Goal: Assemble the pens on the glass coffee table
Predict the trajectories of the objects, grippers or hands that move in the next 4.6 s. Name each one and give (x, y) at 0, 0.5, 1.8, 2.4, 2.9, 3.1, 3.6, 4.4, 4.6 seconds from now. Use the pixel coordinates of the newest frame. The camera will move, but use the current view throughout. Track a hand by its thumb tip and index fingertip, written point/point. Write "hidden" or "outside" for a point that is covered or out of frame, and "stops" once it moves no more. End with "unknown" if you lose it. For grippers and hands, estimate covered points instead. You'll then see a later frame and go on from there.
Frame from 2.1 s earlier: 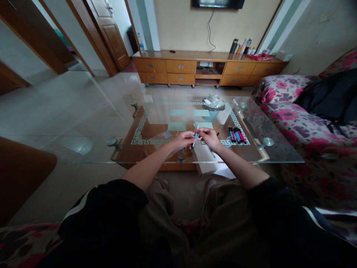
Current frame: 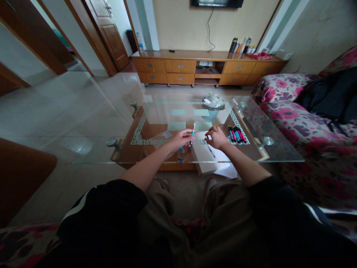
black pen grip section: (207, 138) (207, 138) (207, 138) (207, 138) (207, 138) (207, 138) (207, 138) (207, 135) (208, 130)
left hand: (196, 138)/(196, 132) (196, 138)/(196, 132) (199, 145)/(200, 140) stops
right hand: (206, 139)/(205, 136) (206, 139)/(205, 137) (203, 128)/(204, 128) (200, 132)/(201, 129) (200, 131)/(200, 130) (208, 128)/(206, 128) (210, 141)/(204, 131) (209, 139)/(203, 130) (204, 133)/(204, 127)

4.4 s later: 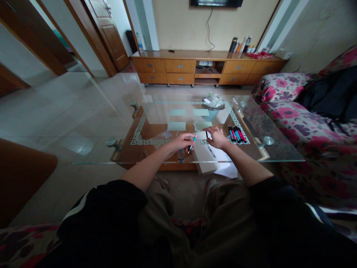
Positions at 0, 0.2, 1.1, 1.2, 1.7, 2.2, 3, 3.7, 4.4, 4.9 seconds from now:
black pen grip section: (207, 135) (208, 130) (208, 128) (207, 128) (204, 130) (201, 133) (197, 136) (197, 138) (196, 137) hidden
left hand: (198, 144)/(198, 138) (197, 144)/(198, 138) (197, 145)/(198, 140) (198, 145)/(198, 140) (198, 144)/(197, 137) (196, 140)/(195, 138) (195, 139)/(195, 140) stops
right hand: (209, 139)/(203, 130) (204, 133)/(204, 126) (203, 127)/(205, 125) (203, 128)/(204, 125) (202, 131)/(203, 127) (198, 134)/(200, 129) (196, 138)/(199, 135) (195, 136)/(199, 141) (197, 134)/(200, 141) (196, 136)/(198, 139)

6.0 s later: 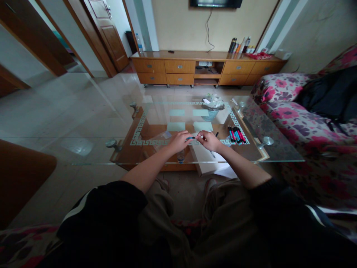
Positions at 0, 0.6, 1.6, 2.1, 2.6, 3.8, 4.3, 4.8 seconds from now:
black pen cap: (217, 134) (217, 134) (215, 128) (206, 130) (202, 132) (198, 136) stops
right hand: (196, 137)/(198, 140) (196, 135)/(197, 138) (215, 129)/(215, 126) (207, 129)/(209, 127) (203, 131)/(204, 128) (198, 140)/(198, 135) (198, 140)/(198, 137) (197, 139)/(197, 140)

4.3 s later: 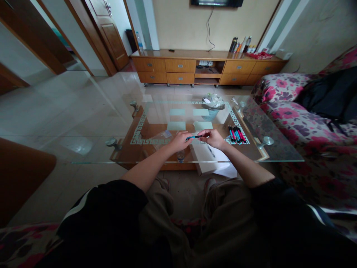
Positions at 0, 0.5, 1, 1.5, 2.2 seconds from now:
right hand: (198, 139)/(198, 137) (197, 138)/(197, 139) (196, 139)/(197, 141) (206, 126)/(204, 131) (211, 135)/(210, 134)

